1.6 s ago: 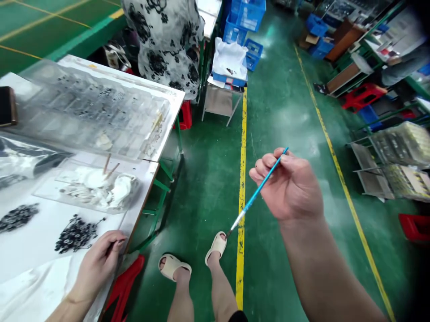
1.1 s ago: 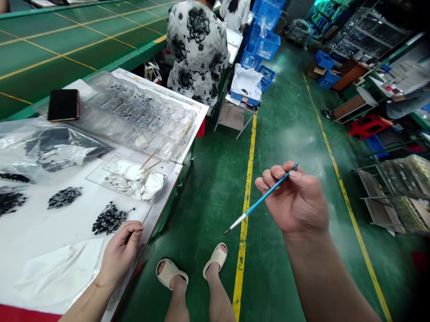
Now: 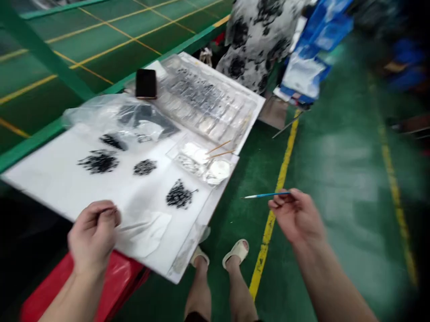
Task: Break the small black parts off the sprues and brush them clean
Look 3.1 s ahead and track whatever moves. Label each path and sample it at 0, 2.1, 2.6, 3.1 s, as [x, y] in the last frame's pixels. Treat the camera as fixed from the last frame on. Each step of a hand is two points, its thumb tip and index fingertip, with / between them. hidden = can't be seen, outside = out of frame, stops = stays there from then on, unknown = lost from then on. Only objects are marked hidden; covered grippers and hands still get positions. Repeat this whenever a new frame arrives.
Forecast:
blue-handled brush: [267, 195] [227, 167] stops
white wiping cloth: [142, 233] hidden [164, 219] [139, 229]

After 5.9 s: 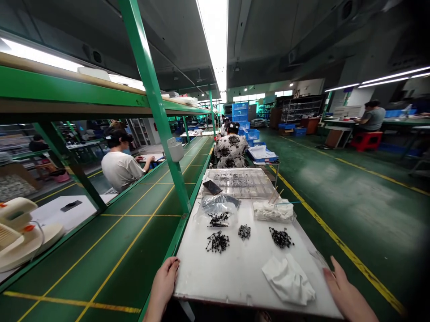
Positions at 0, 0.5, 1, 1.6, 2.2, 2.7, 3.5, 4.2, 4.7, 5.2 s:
small black plastic stem: hidden hidden hidden [227, 218] [238, 232] [240, 234] [241, 234] [241, 233] stops
right hand: [326, 265]/[332, 259] [323, 264]/[328, 254] [331, 268]/[329, 256] [249, 232]/[247, 232] [244, 239]/[242, 241] [244, 230]/[243, 230] [244, 232]/[241, 228] [242, 236]/[238, 228] [242, 234]/[240, 231] [244, 230]/[242, 228]

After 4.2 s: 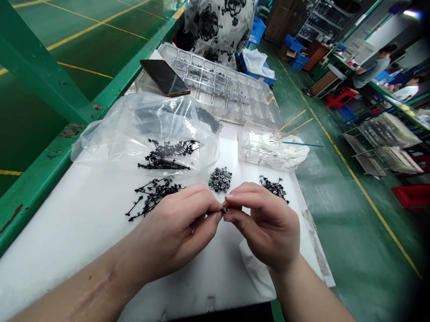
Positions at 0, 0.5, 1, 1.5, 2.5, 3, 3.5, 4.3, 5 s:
blue-handled brush: [298, 143] [298, 143] [298, 143] [298, 143] [298, 143] [298, 143] [298, 143] [298, 141] [323, 154]
small black plastic stem: [224, 209] [224, 205] [227, 200] [334, 202] hidden hidden hidden hidden hidden
small black plastic stem: hidden hidden hidden hidden [226, 206] [219, 196] [215, 200] [210, 196] [220, 200]
left hand: [215, 214]/[218, 227] [214, 209]/[217, 219] [214, 201]/[216, 198] [223, 196]/[221, 200] [233, 202]/[221, 212] [224, 201]/[214, 204] [218, 199]/[211, 200] [211, 194]/[203, 195] [219, 198]/[214, 209]
right hand: [224, 215]/[222, 205] [223, 209]/[221, 205] [231, 200]/[229, 197] [352, 202]/[366, 200] [227, 227]/[219, 231] [227, 229]/[225, 224] [332, 145]/[321, 150] [329, 134]/[323, 140] [415, 145]/[386, 150]

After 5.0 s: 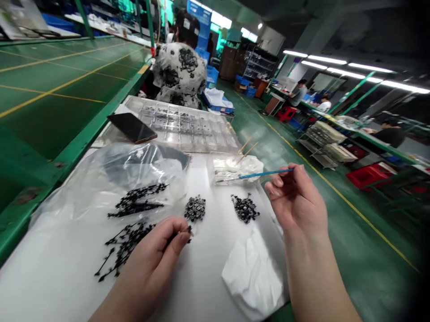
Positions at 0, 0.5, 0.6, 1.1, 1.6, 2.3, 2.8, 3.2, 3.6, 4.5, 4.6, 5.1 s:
blue-handled brush: [257, 175] [238, 207] [236, 206] [235, 207] [234, 206] [258, 172] stops
small black plastic stem: [189, 233] [190, 232] [191, 231] [191, 231] [191, 231] [187, 231] [185, 228] [181, 223] [188, 224] [196, 228] stops
left hand: [187, 231]/[186, 242] [185, 231]/[188, 242] [186, 231]/[189, 243] [184, 233]/[187, 245] [186, 235]/[189, 245] [188, 232]/[186, 241] [188, 228]/[182, 234] [181, 221]/[178, 231] [189, 226]/[186, 235] [193, 231]/[197, 241] [191, 232]/[196, 241] [184, 225]/[185, 227]
right hand: [298, 163]/[291, 166] [265, 188]/[262, 190] [265, 188]/[262, 191] [261, 188]/[259, 191] [259, 188]/[258, 191] [286, 172]/[283, 179] [287, 173]/[283, 175] [202, 220]/[202, 220] [204, 220]/[203, 221] [195, 231]/[194, 225] [194, 231]/[193, 223] [201, 225]/[204, 226]

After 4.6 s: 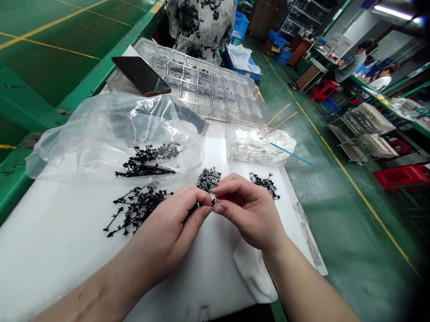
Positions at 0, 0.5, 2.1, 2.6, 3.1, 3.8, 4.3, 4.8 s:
white wiping cloth: [255, 272] [255, 272] [258, 250] [271, 241] [285, 231] stops
small black plastic stem: hidden hidden hidden hidden hidden [214, 192] [228, 206] [223, 207]
left hand: [207, 206]/[212, 215] [199, 196]/[200, 198] unknown
right hand: [211, 205]/[210, 196] [221, 200]/[224, 202] [272, 258]/[260, 242] unknown

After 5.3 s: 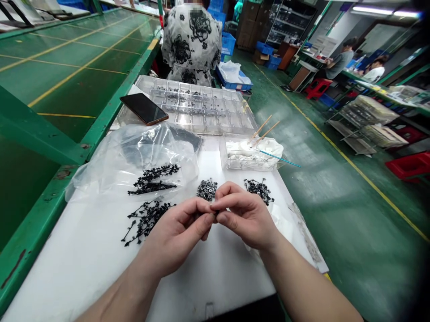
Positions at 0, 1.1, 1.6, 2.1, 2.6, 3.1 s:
blue-handled brush: [275, 157] [276, 154] [283, 152] [252, 183] [250, 185] [249, 186]
small black plastic stem: [215, 215] [210, 208] [207, 204] stops
left hand: [214, 212]/[213, 221] [208, 208]/[206, 211] [205, 203]/[202, 209] [204, 203]/[205, 208] [205, 205]/[207, 211] [205, 205]/[208, 210]
right hand: [217, 221]/[213, 207] [305, 155]/[298, 160] [320, 158]/[312, 159] [293, 171]/[288, 170] [284, 171]/[284, 170] [282, 171]/[282, 169]

